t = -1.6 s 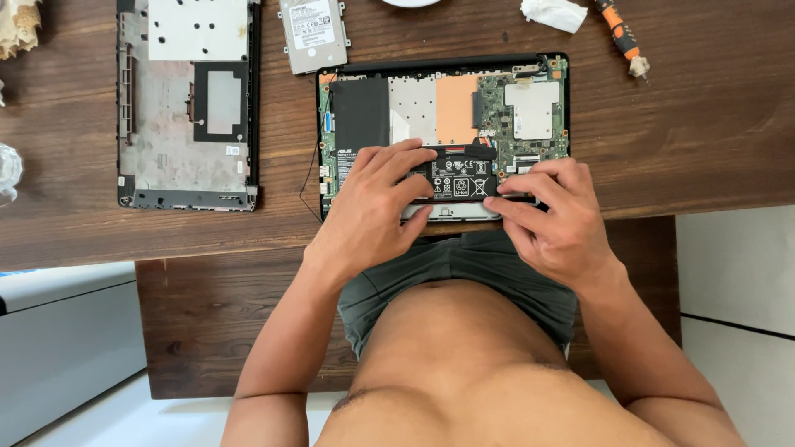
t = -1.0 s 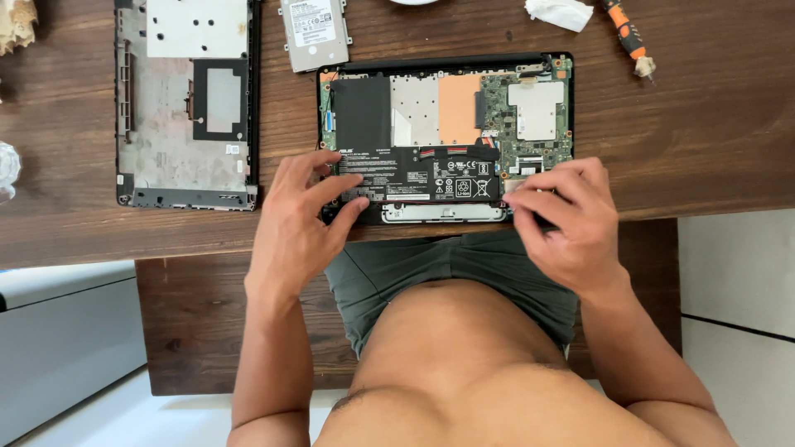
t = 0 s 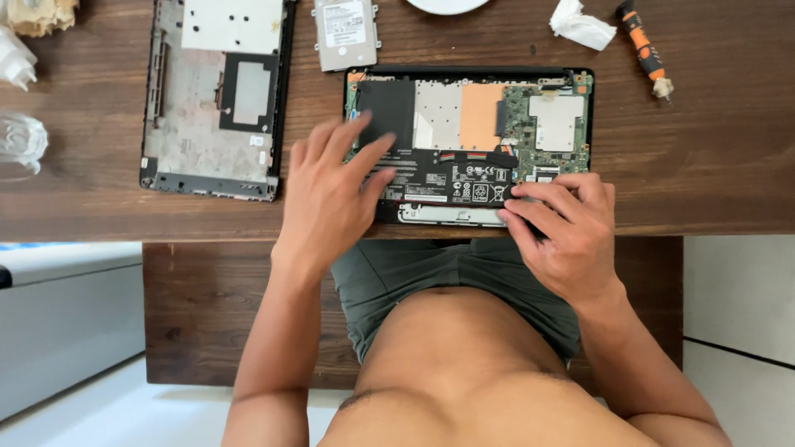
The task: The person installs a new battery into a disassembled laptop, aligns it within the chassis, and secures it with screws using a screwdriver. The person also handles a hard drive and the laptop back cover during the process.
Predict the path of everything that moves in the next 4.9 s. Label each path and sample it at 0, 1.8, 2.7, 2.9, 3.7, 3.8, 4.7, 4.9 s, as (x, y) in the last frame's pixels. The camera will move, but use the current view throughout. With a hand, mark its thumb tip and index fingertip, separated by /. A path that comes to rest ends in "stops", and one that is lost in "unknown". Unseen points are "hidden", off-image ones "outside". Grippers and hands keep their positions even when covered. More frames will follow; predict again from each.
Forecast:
orange and black screwdriver: (645, 51) hidden outside outside outside outside outside outside
left hand: (391, 168)/(388, 142) outside (364, 64)/(351, 69) (384, 92)/(361, 71) (383, 92)/(366, 66) stops
right hand: (508, 198)/(508, 208) outside outside outside outside outside outside outside

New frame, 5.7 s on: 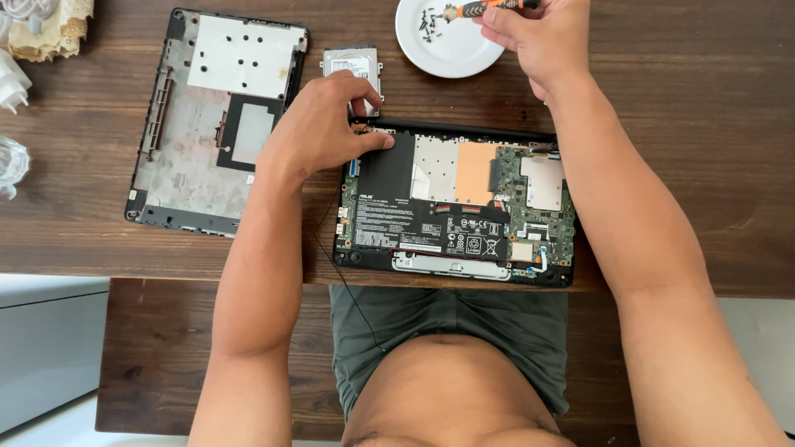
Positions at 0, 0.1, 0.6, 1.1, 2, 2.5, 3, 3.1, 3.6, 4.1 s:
orange and black screwdriver: (489, 6) (490, 6) (494, 3) outside (541, 74) (543, 76) stops
small black screw: hidden hidden hidden (459, 11) (455, 103) (451, 101) (458, 105) (458, 105) (463, 97) (455, 93)
left hand: (389, 141)/(377, 114) (389, 142)/(377, 114) (388, 141)/(377, 113) (408, 74)/(406, 39) (452, 125)/(454, 91) (450, 108)/(459, 90) (457, 112)/(464, 96) (457, 112)/(464, 97) (455, 108)/(454, 96) (456, 104)/(454, 94)
right hand: (484, 14)/outside (480, 17)/outside (488, 12)/outside outside (536, 68)/(536, 75) (540, 64)/(539, 74) (540, 58)/(540, 70) (542, 59)/(542, 69) (554, 59)/(550, 71) (544, 71)/(552, 70)

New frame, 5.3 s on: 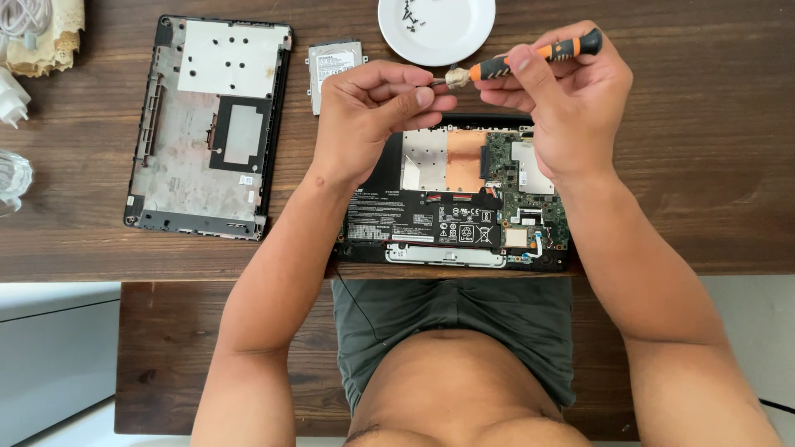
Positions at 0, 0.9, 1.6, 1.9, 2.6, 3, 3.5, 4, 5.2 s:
orange and black screwdriver: (520, 61) (564, 67) (532, 158) (522, 163) (507, 172) (510, 175) (507, 172) (505, 174) (506, 182)
small black screw: (431, 83) (484, 128) (489, 195) (484, 198) hidden hidden hidden hidden hidden
left hand: (430, 95)/(431, 81) (421, 113)/(433, 110) (425, 231)/(426, 249) (419, 231)/(424, 248) (420, 229)/(431, 246) stops
right hand: (514, 47)/(532, 57) (574, 47)/outside (527, 151)/(551, 103) (515, 157)/(536, 113) (495, 172)/(508, 132) (489, 185)/(509, 152) (517, 168)/(508, 141) (515, 166)/(510, 143) (509, 169)/(508, 159)

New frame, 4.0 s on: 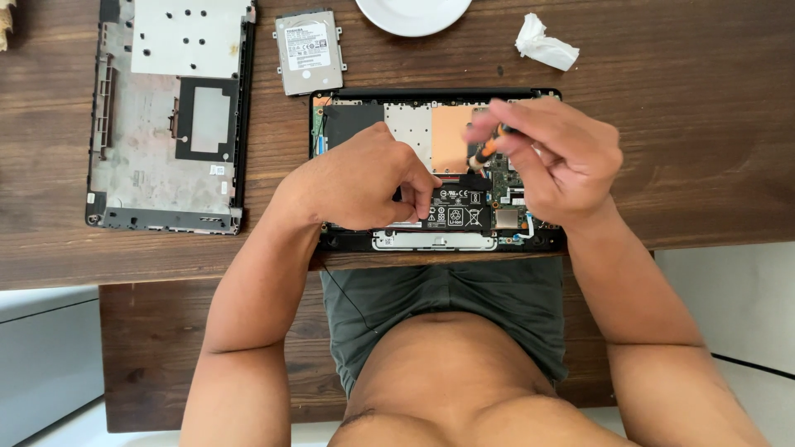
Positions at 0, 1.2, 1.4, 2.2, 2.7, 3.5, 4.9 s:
orange and black screwdriver: (492, 145) (493, 154) (497, 151) (496, 145) (495, 146) (495, 144) (552, 118)
left hand: (402, 208)/(415, 225) (400, 208)/(414, 225) (401, 208)/(415, 225) (408, 209)/(418, 224) (409, 209)/(418, 224) (407, 208)/(418, 224) (460, 150)/(454, 136)
right hand: (503, 136)/(497, 110) (496, 140)/(494, 128) (499, 152)/(496, 114) (491, 140)/(497, 115) (493, 142)/(500, 124) (490, 141)/(488, 112) (569, 100)/(613, 94)

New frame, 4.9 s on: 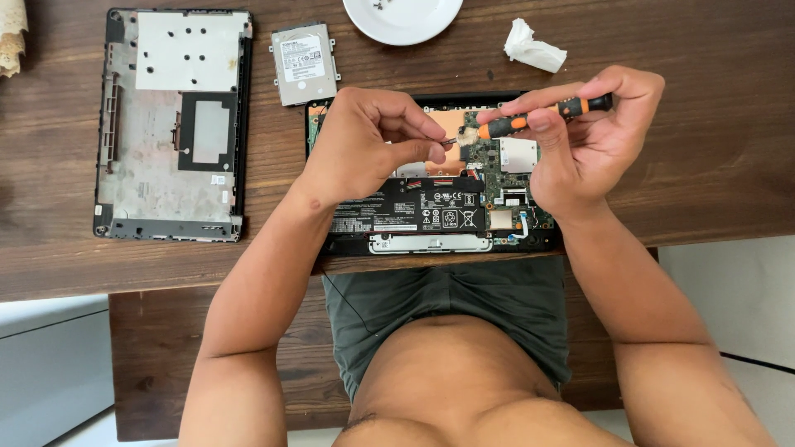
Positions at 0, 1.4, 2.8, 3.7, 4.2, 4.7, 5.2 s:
orange and black screwdriver: (530, 119) (564, 93) (520, 224) (512, 226) (507, 232) (508, 229) (508, 226)
small black screw: (445, 142) (474, 149) (483, 233) hidden hidden hidden hidden
left hand: (447, 153)/(441, 140) (423, 172)/(429, 178) (433, 230)/(439, 234) (433, 228)/(440, 231) (424, 222)/(431, 237) stops
right hand: (545, 101)/(588, 95) (556, 91)/(636, 28) (502, 233)/(529, 211) (506, 232)/(524, 219) (497, 239)/(514, 236) (501, 238)/(513, 217) (527, 226)/(512, 215)

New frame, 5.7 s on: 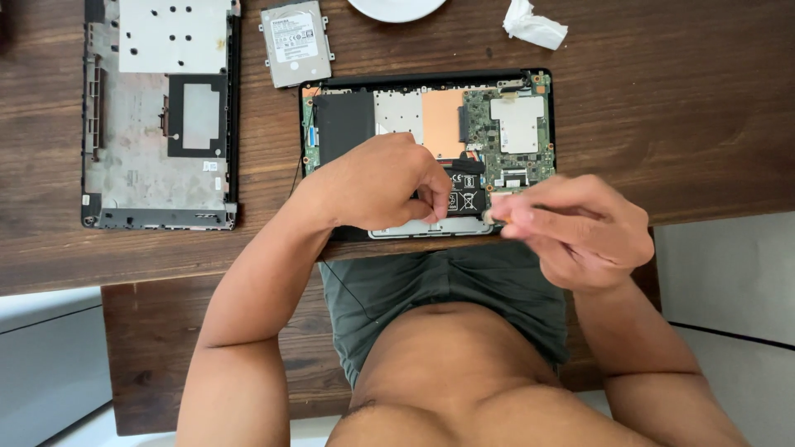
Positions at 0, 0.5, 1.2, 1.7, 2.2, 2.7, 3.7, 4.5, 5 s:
orange and black screwdriver: (507, 220) (514, 219) (514, 220) (514, 223) (522, 222) (523, 220) (521, 217) (552, 203) (495, 196)
left hand: (422, 209)/(431, 224) (421, 208)/(432, 225) (422, 208)/(431, 224) (423, 210)/(432, 227) (424, 210)/(435, 225) (424, 209)/(434, 226) (428, 209)/(436, 223) (382, 187)/(385, 170) (378, 210)/(380, 202)
right hand: (507, 217)/(513, 215) (510, 230)/(521, 212) (505, 228)/(521, 224) (529, 234)/(523, 213) (527, 222)/(527, 226) (512, 227)/(537, 211) (529, 206)/(532, 202) (560, 199)/(602, 164) (519, 189)/(561, 175)

